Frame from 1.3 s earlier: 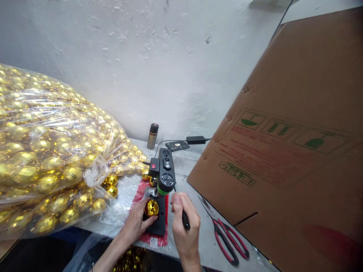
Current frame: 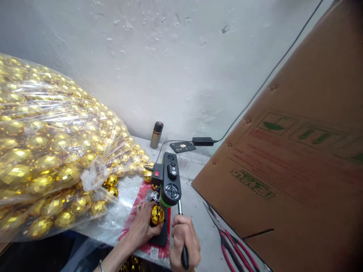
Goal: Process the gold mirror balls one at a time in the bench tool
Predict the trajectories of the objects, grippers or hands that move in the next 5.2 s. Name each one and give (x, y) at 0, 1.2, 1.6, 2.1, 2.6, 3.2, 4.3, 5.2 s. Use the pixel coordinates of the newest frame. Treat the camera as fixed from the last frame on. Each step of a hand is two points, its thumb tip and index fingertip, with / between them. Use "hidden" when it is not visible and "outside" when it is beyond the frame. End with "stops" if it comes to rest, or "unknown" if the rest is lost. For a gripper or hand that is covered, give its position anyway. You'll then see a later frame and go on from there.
black-grip drill press lever: (184, 255) (183, 255) (178, 254) (193, 248) (186, 249) (195, 243) (183, 257) (183, 256)
gold mirror ball: (158, 215) (158, 216) (158, 216) (149, 237) hidden hidden hidden hidden
gold mirror ball: (113, 193) (113, 193) (113, 193) (113, 193) (116, 195) (148, 209) (157, 215) (157, 216)
left hand: (158, 224)/(159, 207) (157, 224)/(158, 207) (159, 224)/(158, 207) (149, 249)/(149, 223) (118, 196)/(117, 187) (152, 209)/(148, 198) (160, 223)/(158, 207) (158, 224)/(158, 208)
right hand: (179, 227)/(171, 239) (178, 228)/(168, 237) (174, 231)/(166, 238) (184, 217)/(176, 231) (179, 221)/(172, 235) (186, 211)/(177, 227) (179, 227)/(170, 238) (178, 230)/(167, 236)

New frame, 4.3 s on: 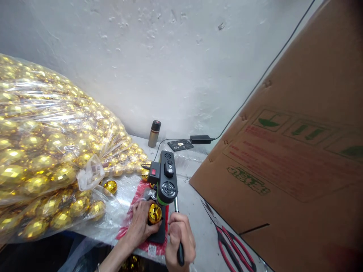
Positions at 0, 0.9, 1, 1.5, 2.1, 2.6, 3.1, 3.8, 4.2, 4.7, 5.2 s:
black-grip drill press lever: (180, 252) (179, 252) (180, 253) (179, 252) (190, 240) (182, 245) (190, 234) (189, 243) (180, 251) stops
gold mirror ball: (155, 213) (155, 213) (154, 213) (155, 213) (150, 224) hidden hidden hidden hidden hidden hidden
gold mirror ball: (111, 187) (111, 187) (111, 187) (111, 187) (111, 187) (109, 190) (141, 212) (153, 216) (155, 214) stops
left hand: (158, 221)/(156, 205) (157, 222)/(156, 206) (156, 222)/(156, 206) (157, 220)/(156, 205) (150, 232)/(151, 212) (118, 187)/(118, 179) (145, 203)/(143, 196) (155, 219)/(153, 203) stops
right hand: (175, 224)/(166, 234) (175, 226)/(164, 233) (176, 226)/(165, 234) (175, 225)/(165, 233) (179, 213)/(170, 223) (176, 216)/(167, 226) (182, 205)/(174, 223) (180, 212)/(170, 225) (177, 223)/(167, 234) (175, 225)/(166, 234) (175, 225)/(165, 233)

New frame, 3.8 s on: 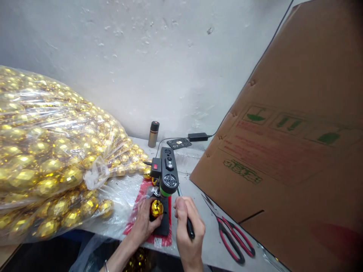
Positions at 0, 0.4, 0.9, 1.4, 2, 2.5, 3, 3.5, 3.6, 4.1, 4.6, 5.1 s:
black-grip drill press lever: (189, 227) (182, 237) (182, 238) (181, 239) (178, 238) (185, 231) (186, 228) (190, 224) (190, 223) (191, 219) (189, 225) (182, 239)
gold mirror ball: hidden hidden hidden hidden hidden hidden (119, 176) (135, 198) (139, 203) (148, 204) (156, 206) (157, 205)
left hand: (158, 215)/(156, 200) (160, 216)/(158, 201) (160, 215)/(157, 200) (160, 215)/(157, 201) (160, 214)/(158, 200) (131, 202)/(132, 191) (126, 181)/(127, 173) (146, 201)/(143, 194) (149, 203)/(147, 201) (153, 200)/(150, 197) (158, 212)/(157, 199) (160, 214)/(158, 202)
right hand: (180, 202)/(172, 214) (178, 213)/(170, 223) (177, 215)/(169, 224) (177, 216)/(168, 224) (177, 215)/(168, 224) (177, 207)/(171, 220) (181, 202)/(171, 214) (183, 197)/(173, 209) (182, 196)/(173, 210) (182, 193)/(176, 211) (181, 200)/(173, 211) (177, 215)/(170, 224)

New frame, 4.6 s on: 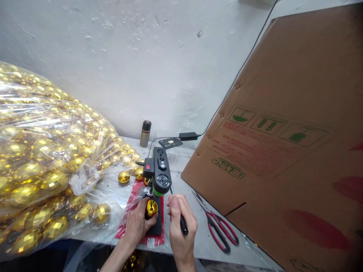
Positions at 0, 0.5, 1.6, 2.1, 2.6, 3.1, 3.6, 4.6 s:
black-grip drill press lever: (183, 224) (177, 238) (176, 237) (178, 232) (181, 227) (182, 225) (184, 223) (176, 237)
gold mirror ball: (151, 208) (151, 206) (151, 207) (150, 209) (124, 248) hidden hidden hidden
gold mirror ball: (124, 178) (124, 178) (124, 178) (124, 178) (124, 178) (129, 190) (149, 206) (152, 208)
left hand: (152, 212)/(151, 199) (154, 214)/(151, 202) (153, 215)/(151, 202) (155, 215)/(152, 201) (129, 187)/(124, 179) (130, 184)/(129, 182) (151, 211)/(147, 197) (154, 216)/(151, 200)
right hand: (175, 200)/(168, 212) (172, 214)/(164, 224) (172, 215)/(163, 225) unknown

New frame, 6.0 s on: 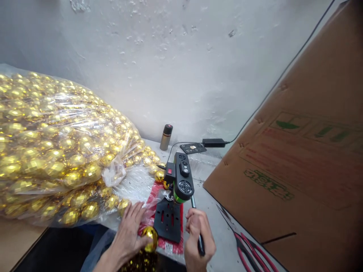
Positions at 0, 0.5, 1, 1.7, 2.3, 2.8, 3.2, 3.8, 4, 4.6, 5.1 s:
black-grip drill press lever: (201, 244) (201, 243) (201, 243) (208, 235) (207, 239) (200, 246) (198, 248) (197, 249) (197, 250) (191, 246) (202, 242)
gold mirror ball: (124, 207) (126, 208) (137, 202) (160, 212) (169, 212) (170, 213) (170, 213) (171, 212) (171, 212) (171, 213) (155, 256)
left hand: (151, 234)/(148, 208) (125, 202)/(125, 209) (139, 208)/(143, 197) (162, 210)/(160, 201) (171, 220)/(170, 204) (173, 222)/(171, 205) (173, 223)/(171, 205) (173, 222)/(171, 207) (173, 222)/(171, 207) (173, 222)/(171, 206) (145, 209)/(143, 192)
right hand: (193, 218)/(186, 230) (193, 217)/(187, 230) (194, 217)/(186, 227) (198, 208)/(190, 220) (197, 211)/(189, 221) (194, 219)/(185, 227) (192, 222)/(184, 231) (191, 223)/(182, 232) (193, 224)/(182, 231) (190, 225)/(181, 232) (195, 215)/(187, 226)

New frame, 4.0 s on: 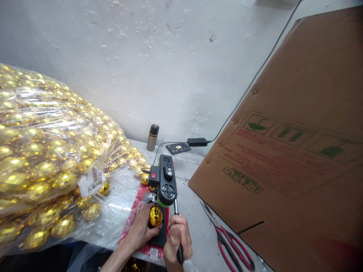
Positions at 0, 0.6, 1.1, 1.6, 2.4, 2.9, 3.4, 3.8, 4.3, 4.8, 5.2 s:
black-grip drill press lever: (180, 253) (174, 250) (184, 245) (183, 246) (191, 235) (189, 239) (181, 250) (180, 251) (181, 251) (179, 252) (191, 240)
gold mirror ball: (155, 216) (155, 217) (136, 269) hidden hidden hidden hidden hidden hidden hidden hidden
gold mirror ball: (103, 188) (103, 188) (103, 188) (115, 190) (149, 211) (155, 215) (155, 216) (156, 216) (155, 216) (155, 218) (152, 220)
left hand: (159, 225)/(157, 209) (159, 224)/(157, 207) (130, 215)/(128, 196) (120, 191)/(119, 183) (151, 214)/(150, 202) (155, 223)/(157, 205) (158, 224)/(157, 207) (158, 225)/(157, 207) (159, 224)/(157, 207) (158, 225)/(158, 206) (156, 229)/(156, 208)
right hand: (176, 227)/(166, 235) (173, 229)/(164, 237) (178, 218)/(170, 230) (177, 218)/(169, 230) (182, 207)/(174, 224) (180, 212)/(171, 224) (176, 224)/(167, 235) (174, 226)/(166, 234) (174, 225)/(166, 234) (174, 227)/(166, 236) (180, 214)/(173, 226)

